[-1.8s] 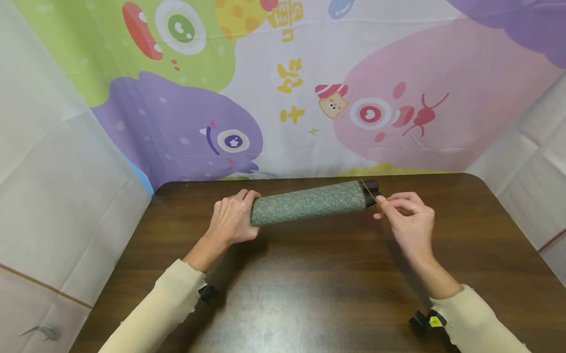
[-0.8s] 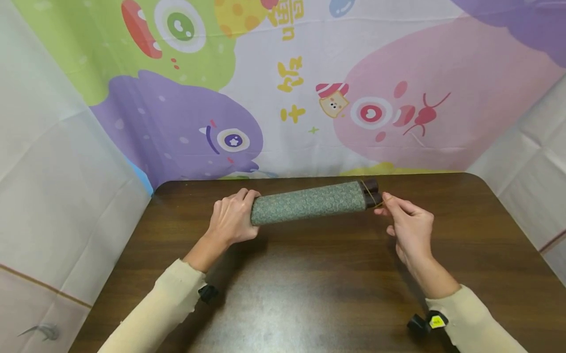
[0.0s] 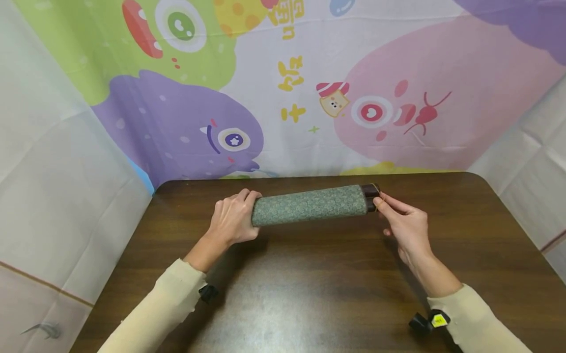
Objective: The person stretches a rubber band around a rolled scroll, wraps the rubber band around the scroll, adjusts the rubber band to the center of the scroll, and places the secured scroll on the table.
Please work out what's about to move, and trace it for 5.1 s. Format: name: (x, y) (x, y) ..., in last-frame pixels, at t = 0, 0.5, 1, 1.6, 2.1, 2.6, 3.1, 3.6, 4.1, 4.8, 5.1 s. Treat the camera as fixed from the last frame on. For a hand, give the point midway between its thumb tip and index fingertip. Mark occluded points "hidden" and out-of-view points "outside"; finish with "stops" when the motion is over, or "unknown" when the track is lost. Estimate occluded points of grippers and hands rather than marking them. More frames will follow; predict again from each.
green patterned rolled scroll: (303, 206) (304, 205) (303, 204) (305, 210) (305, 217) (306, 218) (305, 208) (306, 216) stops
thin yellow rubber band: (378, 191) (381, 193) (387, 187) (379, 200) (381, 207) (365, 214) (371, 207) (371, 207) (380, 219) (394, 207) (394, 209)
right hand: (369, 194) (373, 192) (376, 186) (363, 195) (369, 190) (348, 207) (359, 202) (357, 201) (357, 217) (364, 209) (365, 203)

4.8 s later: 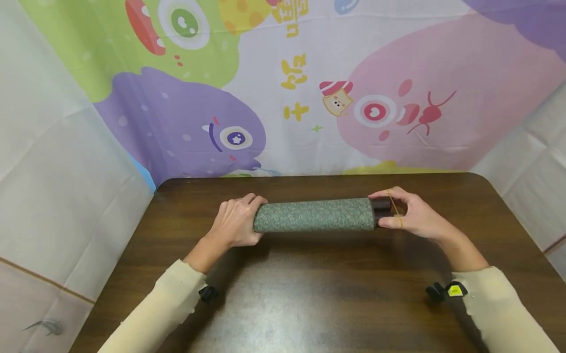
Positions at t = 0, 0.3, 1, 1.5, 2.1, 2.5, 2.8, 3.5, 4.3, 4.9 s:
thin yellow rubber band: (395, 209) (396, 211) (400, 208) (398, 214) (406, 205) (407, 198) (412, 195) (403, 200) (376, 212) (369, 212)
right hand: (365, 210) (366, 204) (373, 201) (371, 209) (378, 202) (378, 197) (380, 191) (378, 194) (359, 212) (353, 212)

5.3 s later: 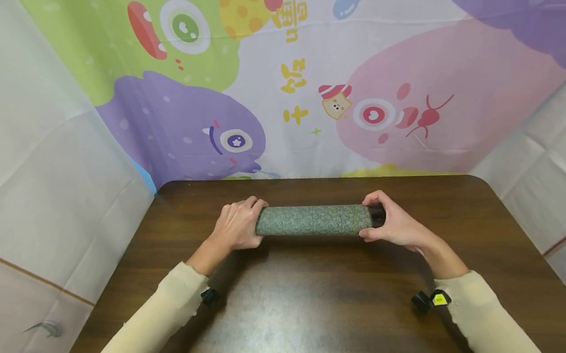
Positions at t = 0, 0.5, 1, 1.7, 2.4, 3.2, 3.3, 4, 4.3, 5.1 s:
green patterned rolled scroll: (306, 221) (306, 219) (307, 220) (308, 221) (307, 220) (303, 209) (303, 209) (303, 210) (304, 213) (303, 207)
thin yellow rubber band: (363, 217) (355, 217) (356, 220) (355, 222) (355, 220) (352, 219) (353, 218) (352, 226) (354, 220) (361, 213)
right hand: (354, 217) (354, 208) (350, 221) (351, 230) (352, 229) (350, 227) (350, 225) (350, 242) (342, 240) (355, 213)

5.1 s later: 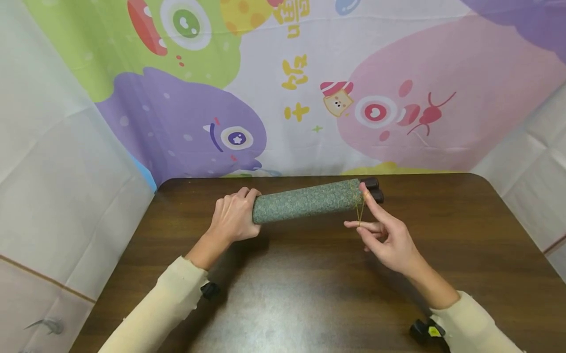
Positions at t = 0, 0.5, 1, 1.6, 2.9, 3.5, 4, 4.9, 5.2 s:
thin yellow rubber band: (360, 210) (363, 206) (364, 208) (360, 206) (349, 208) (357, 214) (360, 210) (366, 204) (371, 203)
right hand: (354, 210) (356, 205) (365, 207) (356, 210) (341, 209) (354, 227) (348, 217) (359, 199) (360, 199)

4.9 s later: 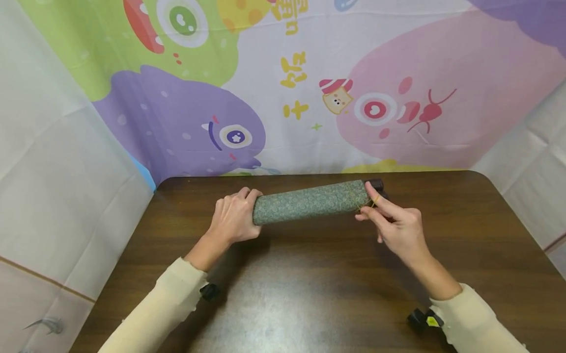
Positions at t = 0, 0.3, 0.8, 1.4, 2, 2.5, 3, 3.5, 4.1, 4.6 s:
thin yellow rubber band: (365, 202) (371, 202) (371, 201) (369, 195) (367, 194) (368, 204) (371, 210) stops
right hand: (359, 198) (359, 197) (367, 192) (377, 185) (378, 191) (373, 190) (367, 197) (366, 196) (369, 196) (363, 197)

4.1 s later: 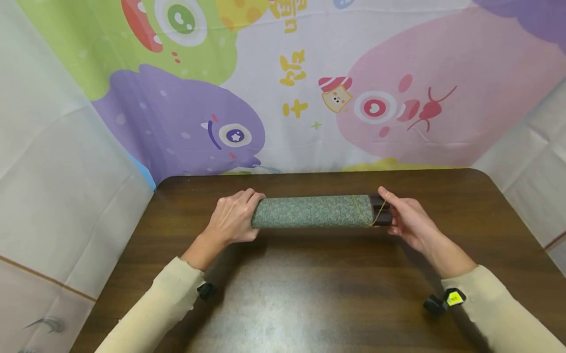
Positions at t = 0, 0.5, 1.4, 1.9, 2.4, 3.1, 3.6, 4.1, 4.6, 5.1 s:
thin yellow rubber band: (375, 215) (373, 213) (367, 206) (359, 203) (359, 205) (365, 205) (366, 205) (367, 203) (368, 202) (368, 207)
right hand: (371, 198) (364, 199) (380, 178) (378, 183) (366, 196) (361, 201) (361, 200) (363, 199) (364, 192) (358, 193)

